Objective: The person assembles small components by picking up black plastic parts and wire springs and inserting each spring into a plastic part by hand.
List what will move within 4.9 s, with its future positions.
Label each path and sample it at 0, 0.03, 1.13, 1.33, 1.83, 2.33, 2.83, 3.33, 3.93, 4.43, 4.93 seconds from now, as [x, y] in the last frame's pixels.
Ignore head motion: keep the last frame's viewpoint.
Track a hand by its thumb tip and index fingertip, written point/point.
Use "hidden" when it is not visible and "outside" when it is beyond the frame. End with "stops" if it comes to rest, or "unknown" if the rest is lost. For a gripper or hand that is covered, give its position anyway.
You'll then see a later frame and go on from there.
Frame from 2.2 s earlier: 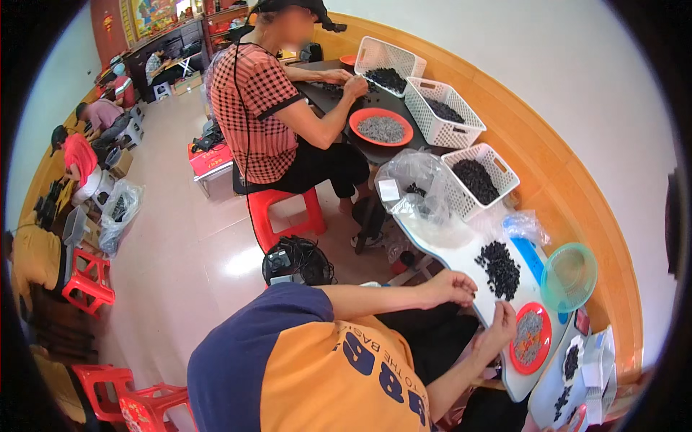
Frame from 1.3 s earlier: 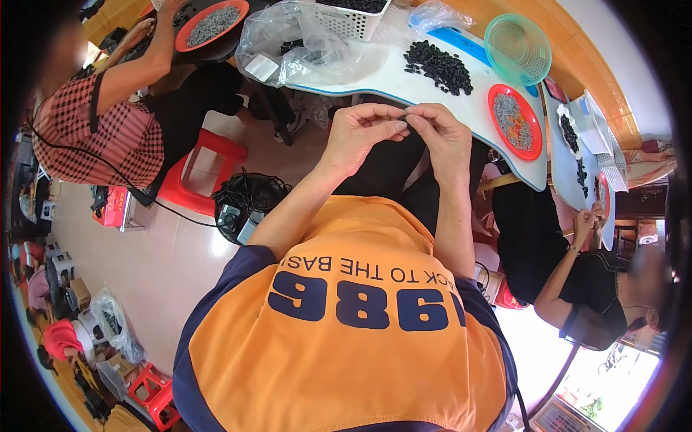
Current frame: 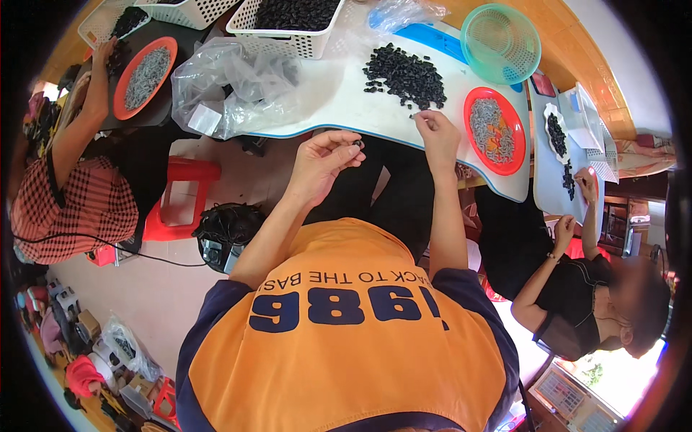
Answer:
small black plastic part: [360, 144] [361, 142] [369, 139] [372, 140] [369, 142] [366, 154] [368, 155] [366, 158] [363, 148] stops
small black plastic part: [412, 116] [412, 116] [415, 116] [393, 134] [373, 141] hidden hidden hidden hidden hidden hidden
left hand: [350, 151]/[353, 139] [352, 149]/[355, 137] [361, 145]/[365, 133] [362, 143]/[367, 133] [359, 145]/[365, 133] [359, 151]/[367, 135] [358, 156]/[369, 146] [356, 157]/[370, 152] [352, 147]/[359, 144] [353, 148]/[359, 146] [348, 146]/[355, 148]
right hand: [414, 118]/[417, 115] [416, 119]/[418, 116] [416, 119]/[413, 112] [396, 140]/[392, 128] [376, 148]/[376, 137] [364, 160]/[363, 140] [362, 165]/[361, 144] [359, 168]/[359, 148] [370, 156]/[371, 145] [367, 158]/[368, 144] [367, 161]/[369, 150]

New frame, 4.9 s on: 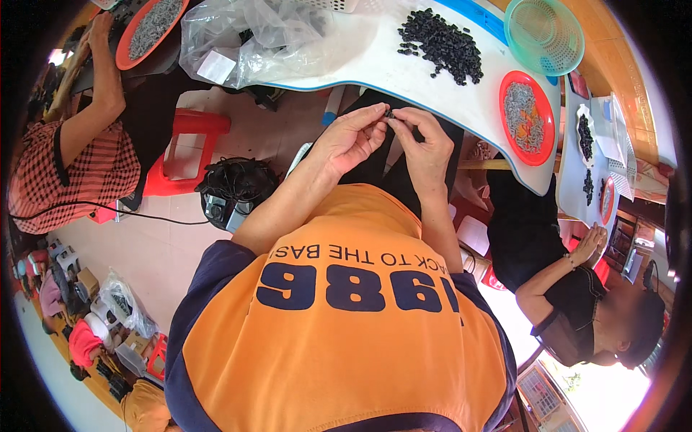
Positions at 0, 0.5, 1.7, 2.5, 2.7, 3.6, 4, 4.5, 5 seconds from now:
small black plastic part: [388, 112] [386, 116] [382, 130] [372, 129] [376, 131] [379, 131] [375, 134] [384, 126] hidden
left hand: [376, 106]/[384, 109] [376, 109]/[384, 111] [372, 132]/[378, 123] [365, 124]/[371, 124] [368, 125]/[375, 124] [368, 128]/[374, 127] [367, 129]/[373, 132] [374, 120]/[381, 121] outside
right hand: [396, 124]/[399, 113] [394, 125]/[396, 117] [379, 139]/[378, 121] [368, 137]/[367, 120] [371, 140]/[369, 123] [375, 141]/[375, 125] [370, 142]/[369, 127] [382, 136]/[380, 118] [412, 145]/[413, 125]

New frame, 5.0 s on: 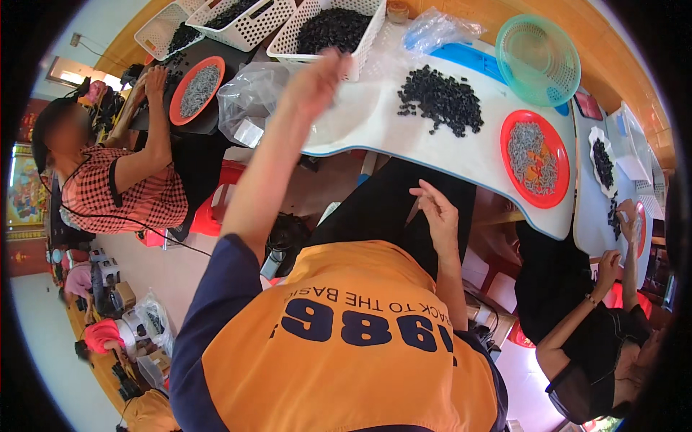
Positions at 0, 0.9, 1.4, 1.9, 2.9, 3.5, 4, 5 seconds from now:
small black plastic part: hidden [418, 99] [400, 106] [398, 108] [422, 164] [408, 170] [411, 158] [402, 155]
left hand: [329, 55]/[334, 52] [416, 103]/[415, 96] [400, 110]/[398, 106] [397, 112]/[396, 107] [414, 169]/[420, 164] [399, 168]/[407, 165] [400, 157]/[406, 156] [389, 155]/[396, 149]
right hand: [420, 199]/[421, 181] [458, 200]/[459, 194] [546, 170]/[548, 165] [539, 158]/[541, 153] [428, 174]/[426, 152] [415, 173]/[415, 165] [419, 168]/[421, 159] [411, 162]/[409, 151]

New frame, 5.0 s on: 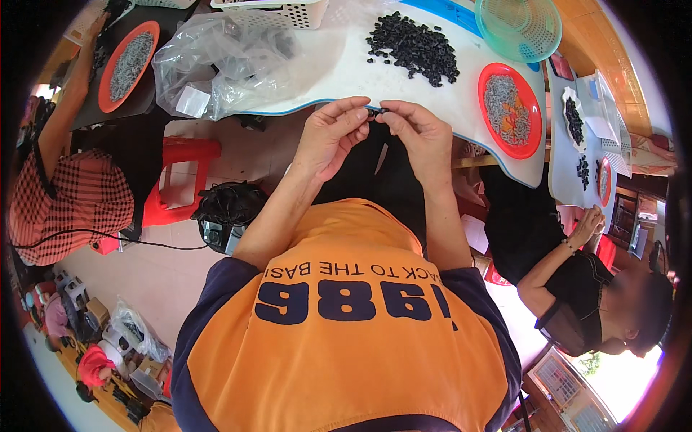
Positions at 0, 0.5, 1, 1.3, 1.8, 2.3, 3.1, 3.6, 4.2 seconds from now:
small black plastic part: [374, 111] [372, 117] [369, 118] [371, 126] [373, 135] [370, 136] hidden hidden hidden
left hand: [358, 111]/[366, 104] [359, 120]/[364, 113] [356, 122]/[362, 114] [357, 125]/[363, 119] [363, 137]/[367, 130] [356, 135]/[361, 133] outside [408, 64]/[411, 58] [415, 60]/[418, 51]
right hand: [386, 119]/[382, 106] [380, 124]/[379, 113] [375, 129]/[374, 114] [372, 136]/[371, 117] [368, 145]/[364, 127] [366, 145]/[363, 129] [413, 139]/[420, 115] [450, 149]/[451, 135] [527, 128]/[529, 124]

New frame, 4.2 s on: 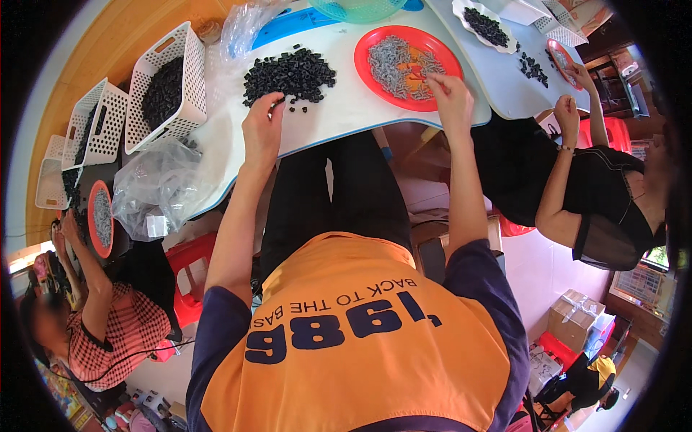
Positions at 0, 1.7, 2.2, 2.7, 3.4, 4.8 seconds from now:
small black plastic part: [279, 102] [288, 173] [265, 185] [269, 185] [274, 186] [267, 196]
small wire spring: hidden [325, 137] [277, 173] [275, 181] hidden hidden
small black plastic part: hidden hidden hidden hidden [304, 124] [270, 190]
left hand: [283, 105]/[280, 95] [283, 183]/[283, 166] [268, 194]/[266, 177] [269, 194]/[257, 170] [275, 195]/[271, 183] [257, 207]/[258, 192]
right hand: [431, 81]/[431, 74] [332, 134]/[319, 130] [284, 171]/[282, 165] [280, 177]/[274, 168] [308, 133]/[305, 123] [275, 199]/[272, 187]

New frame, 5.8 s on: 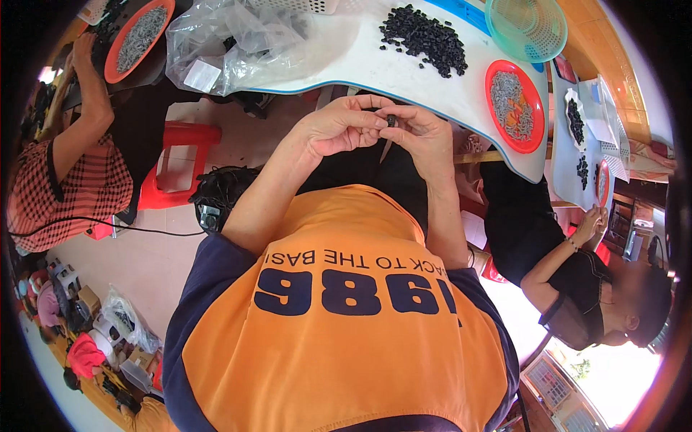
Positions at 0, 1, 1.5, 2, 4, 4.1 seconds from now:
small black plastic part: [391, 120] [393, 113] [389, 108] [388, 106] [385, 125] [385, 125]
left hand: [381, 119]/[392, 109] [382, 107]/[390, 108] [379, 104]/[382, 102] [373, 102]/[379, 104] [373, 127]/[376, 121] [374, 127]/[376, 121]
right hand: [383, 132]/[383, 111] [382, 120]/[392, 105] [392, 115]/[394, 105] [393, 117]/[396, 106] [379, 134]/[380, 118] [379, 134]/[380, 118]

